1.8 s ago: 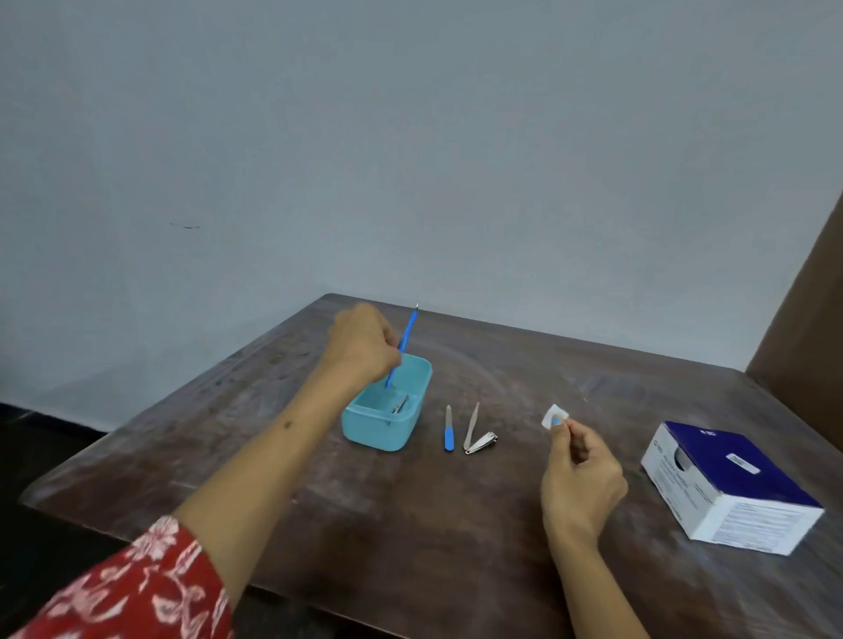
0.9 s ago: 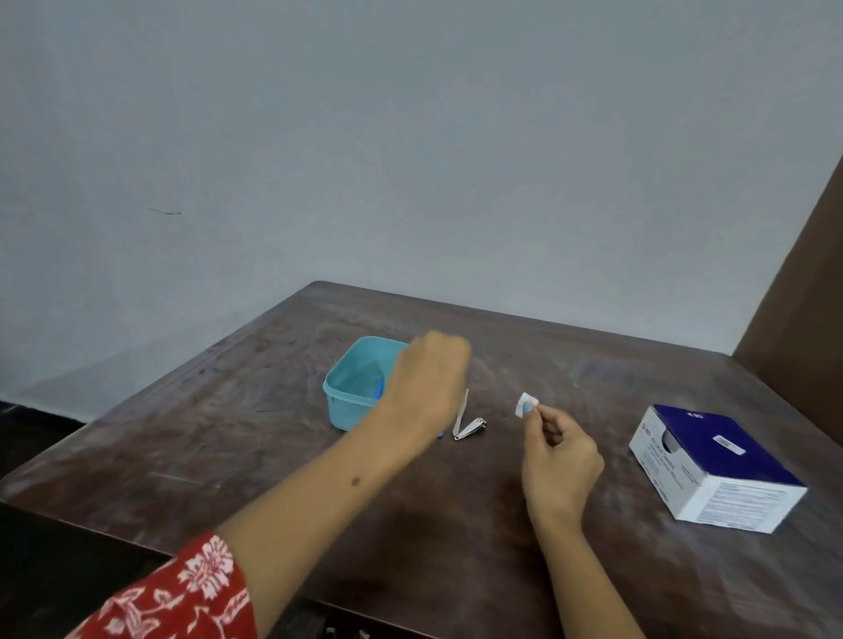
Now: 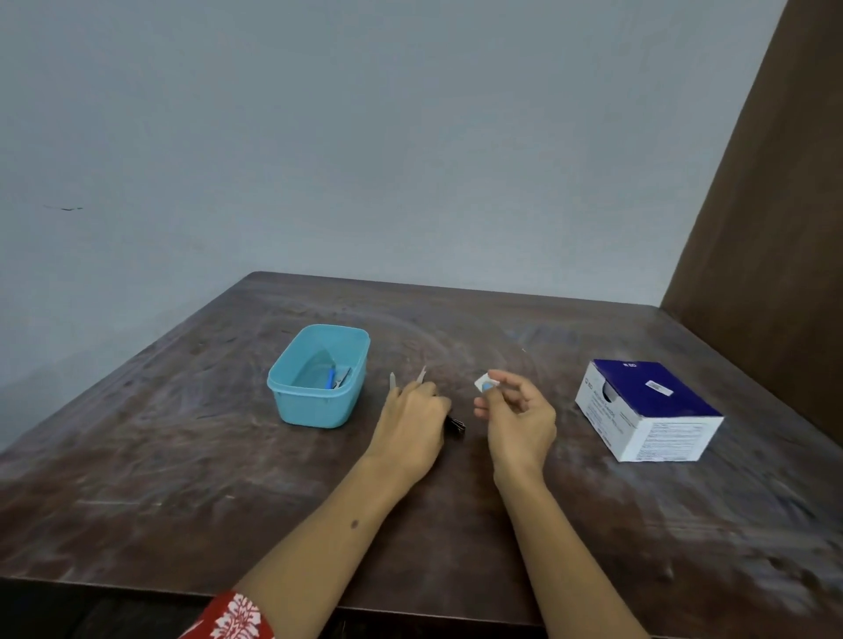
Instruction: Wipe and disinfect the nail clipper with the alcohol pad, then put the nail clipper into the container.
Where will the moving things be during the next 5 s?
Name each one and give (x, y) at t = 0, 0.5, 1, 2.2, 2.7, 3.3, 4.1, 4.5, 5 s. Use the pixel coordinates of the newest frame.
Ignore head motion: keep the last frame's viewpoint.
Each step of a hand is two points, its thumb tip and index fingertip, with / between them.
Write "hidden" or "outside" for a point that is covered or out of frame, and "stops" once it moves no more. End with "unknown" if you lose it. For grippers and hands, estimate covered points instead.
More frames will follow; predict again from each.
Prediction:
white alcohol pad: (485, 383) (492, 386) (463, 386) (452, 382) stops
silver nail clipper: (452, 426) (459, 418) (455, 393) (449, 397) (451, 394) (452, 394) (450, 390) (453, 384) (453, 382)
left hand: (437, 408)/(448, 401) (448, 412)/(454, 411) (454, 406)/(459, 395) (448, 409)/(456, 394) (448, 406)/(453, 389) (450, 408)/(453, 391) (448, 402)/(452, 387) (447, 402)/(453, 386) (450, 402)/(449, 380)
right hand: (492, 392)/(488, 375) (495, 394)/(499, 379) (478, 390)/(477, 373) (450, 392)/(455, 388) (455, 382)/(456, 379) (455, 386)/(460, 372) (451, 385)/(451, 376) (450, 387)/(452, 376) (455, 385)/(464, 377)

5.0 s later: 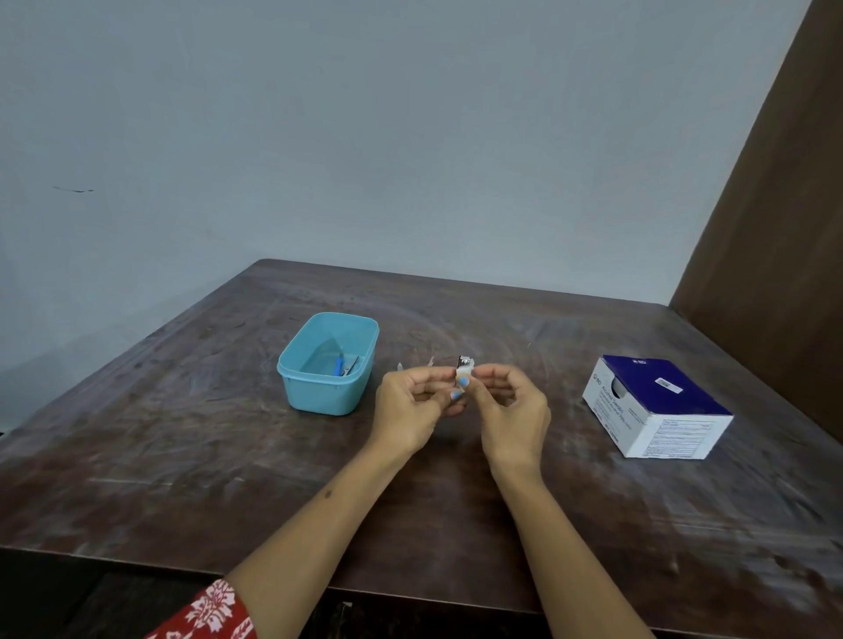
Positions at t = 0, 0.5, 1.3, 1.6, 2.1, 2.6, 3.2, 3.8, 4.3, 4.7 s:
white alcohol pad: (464, 374) (456, 376) (448, 382) (449, 384) (450, 390) (450, 389) (452, 388) (460, 390) (446, 391) (440, 394)
silver nail clipper: (462, 373) (456, 369) (448, 372) (449, 372) (450, 375) (450, 374) (452, 373) (450, 370) (433, 364) (435, 365)
left hand: (458, 393)/(458, 371) (461, 389)/(463, 356) (446, 367)/(445, 352) (447, 367)/(444, 353) (446, 370)/(445, 354) (445, 368)/(445, 350) (446, 369)/(445, 350) (459, 376)/(450, 362) (437, 372)/(434, 357) (434, 367)/(437, 354)
right hand: (465, 376)/(474, 369) (456, 375)/(453, 377) (442, 388)/(445, 392) (445, 387)/(448, 390) (448, 392)/(450, 396) (449, 393)/(449, 396) (449, 393)/(450, 395) (456, 401)/(459, 409) (456, 390)/(458, 381) (432, 397)/(442, 379)

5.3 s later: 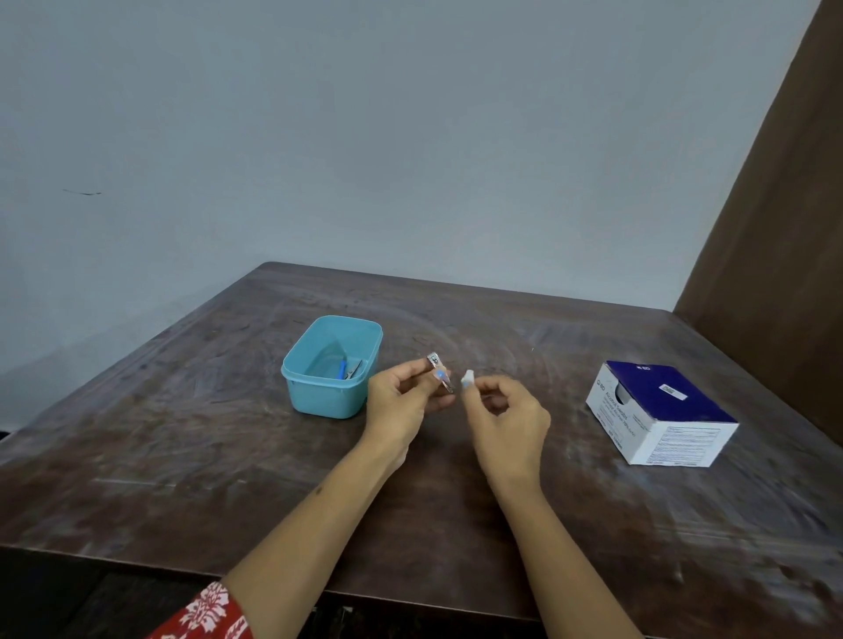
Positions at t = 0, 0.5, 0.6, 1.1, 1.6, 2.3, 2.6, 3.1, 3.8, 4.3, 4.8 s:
silver nail clipper: (440, 370) (455, 372) (458, 380) (465, 390) (465, 387) (465, 384) (464, 386) (466, 390) (465, 388) (470, 395) (463, 388)
left hand: (441, 375)/(440, 361) (456, 391)/(456, 367) (458, 394)/(462, 372) (462, 401)/(468, 378) (461, 401)/(470, 379) (459, 397)/(465, 373) (459, 397)/(465, 377) (462, 401)/(471, 383) (463, 398)/(468, 377) (469, 406)/(476, 386) (462, 396)/(468, 376)
right hand: (467, 379)/(467, 389) (461, 383)/(461, 370) (461, 383)/(464, 366) (468, 380)/(471, 372) (471, 376)/(473, 366) (474, 370)/(471, 360) (466, 375)/(468, 362) (462, 379)/(470, 371) (463, 373)/(472, 357) (467, 374)/(473, 374) (464, 379)/(470, 361)

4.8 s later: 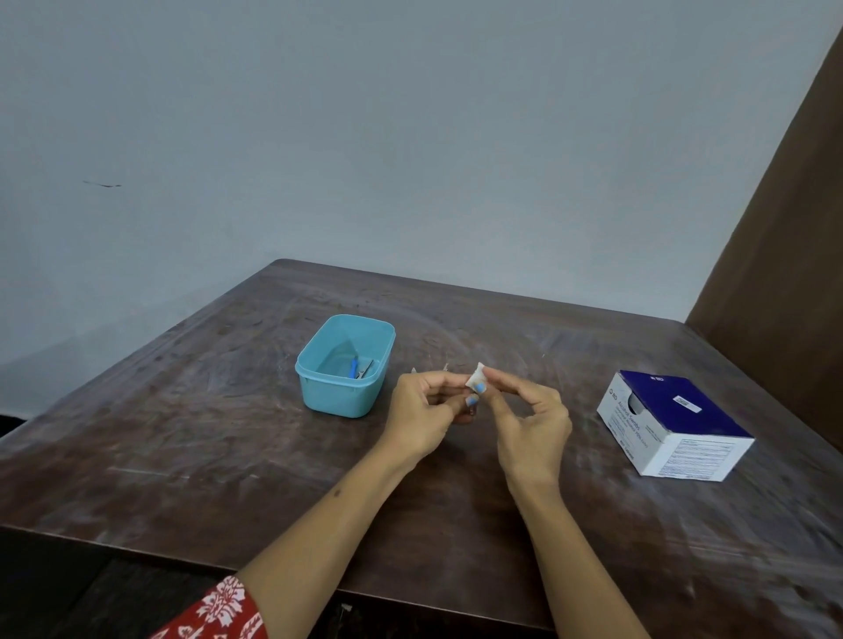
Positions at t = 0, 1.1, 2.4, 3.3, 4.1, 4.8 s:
white alcohol pad: (477, 378) (482, 381) (480, 381) (473, 387) (466, 393) (466, 396)
left hand: (473, 400)/(480, 380) (475, 404)/(482, 385) (475, 400)/(481, 380) (464, 408)/(473, 384) (460, 358)/(475, 379) (473, 380)/(470, 385)
right hand: (476, 382)/(485, 365) (476, 384)/(485, 375) (474, 383)/(485, 377) (474, 387)/(476, 386) (469, 393)/(471, 393) (463, 398)/(469, 401)

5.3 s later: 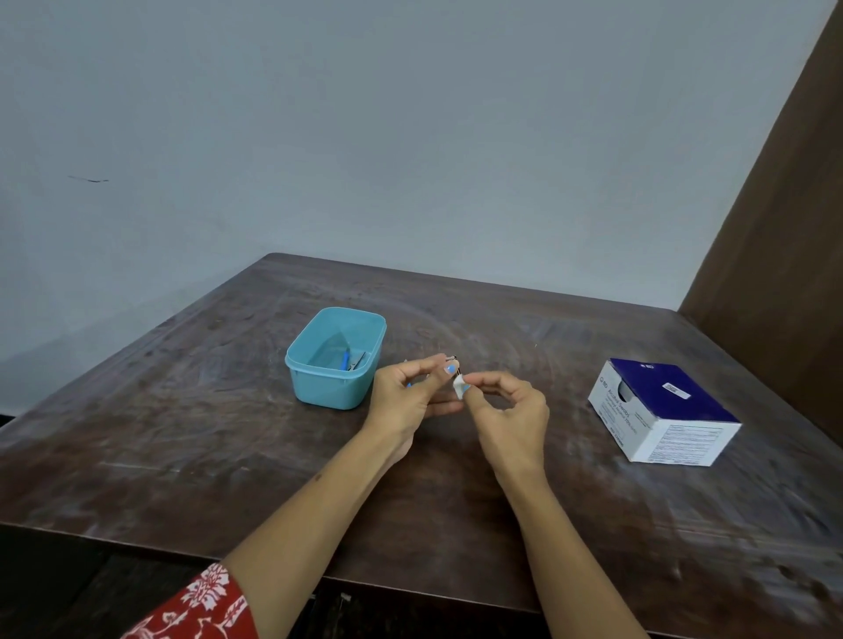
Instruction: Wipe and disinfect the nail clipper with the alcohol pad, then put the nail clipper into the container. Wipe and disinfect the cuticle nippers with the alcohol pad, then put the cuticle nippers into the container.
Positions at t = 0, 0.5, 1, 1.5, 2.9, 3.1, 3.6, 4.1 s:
white alcohol pad: (460, 386) (468, 388) (462, 388) (478, 374) (487, 362) (478, 366) (465, 367) (475, 360)
silver nail clipper: (454, 370) (461, 352) hidden hidden (331, 356) stops
metal tweezers: (435, 364) (435, 364) (435, 364) (435, 364) (474, 359) (470, 359) (469, 363) (474, 367)
left hand: (457, 367)/(458, 361) (461, 348)/(463, 341) (337, 337)/(330, 328) (368, 312)/(372, 307) (463, 387)/(464, 374) (462, 387)/(466, 376) (461, 397)/(468, 380) (460, 399)/(470, 384)
right hand: (459, 379)/(460, 371) (472, 391)/(473, 396) (464, 393)/(465, 394) (480, 381)/(481, 370) (483, 363)/(487, 358) (478, 369)/(474, 361) (475, 372)/(482, 354) (476, 359)/(478, 350)

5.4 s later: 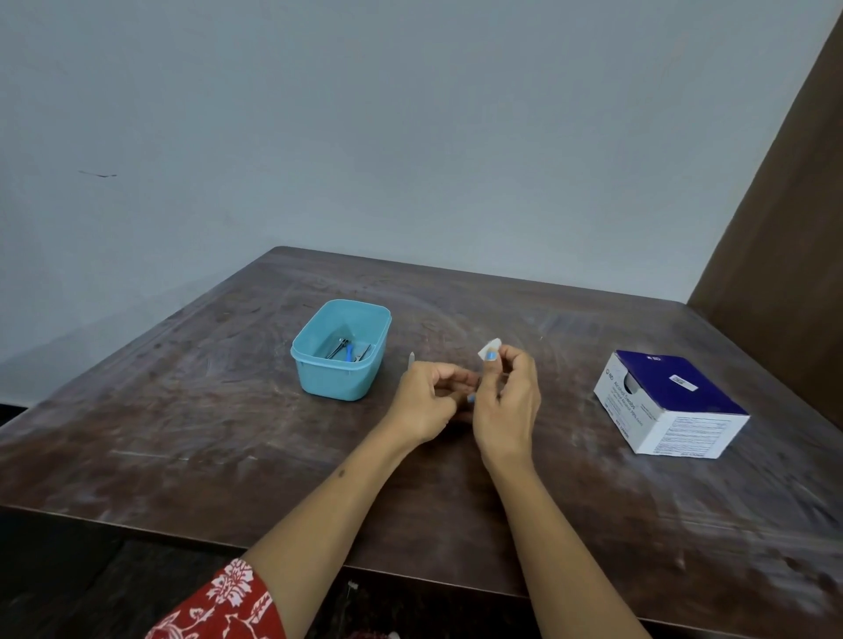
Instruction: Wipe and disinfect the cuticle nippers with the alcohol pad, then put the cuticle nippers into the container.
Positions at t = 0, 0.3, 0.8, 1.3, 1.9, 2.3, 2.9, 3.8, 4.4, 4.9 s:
white alcohol pad: (490, 349) (490, 348) (483, 352) (491, 348) (485, 346) (488, 343) (474, 354) (454, 368) (455, 371) (457, 381)
metal tweezers: (485, 365) (485, 365) (483, 359) (489, 360) (483, 352) (483, 358) (475, 354) (450, 354) stops
left hand: (461, 397)/(478, 383) (463, 400)/(479, 384) (457, 391)/(474, 374) (469, 394)/(479, 385) (468, 388)/(477, 377) (471, 394)/(476, 386) (462, 389)/(471, 383) (446, 348)/(441, 332) stops
right hand: (492, 351)/(488, 353) (492, 352)/(490, 350) (485, 353)/(482, 355) (488, 342)/(491, 341) (483, 347)/(484, 349) (481, 344)/(482, 342) (468, 351)/(468, 349) (453, 374)/(459, 369) (454, 378)/(456, 373) (462, 374)/(460, 371)

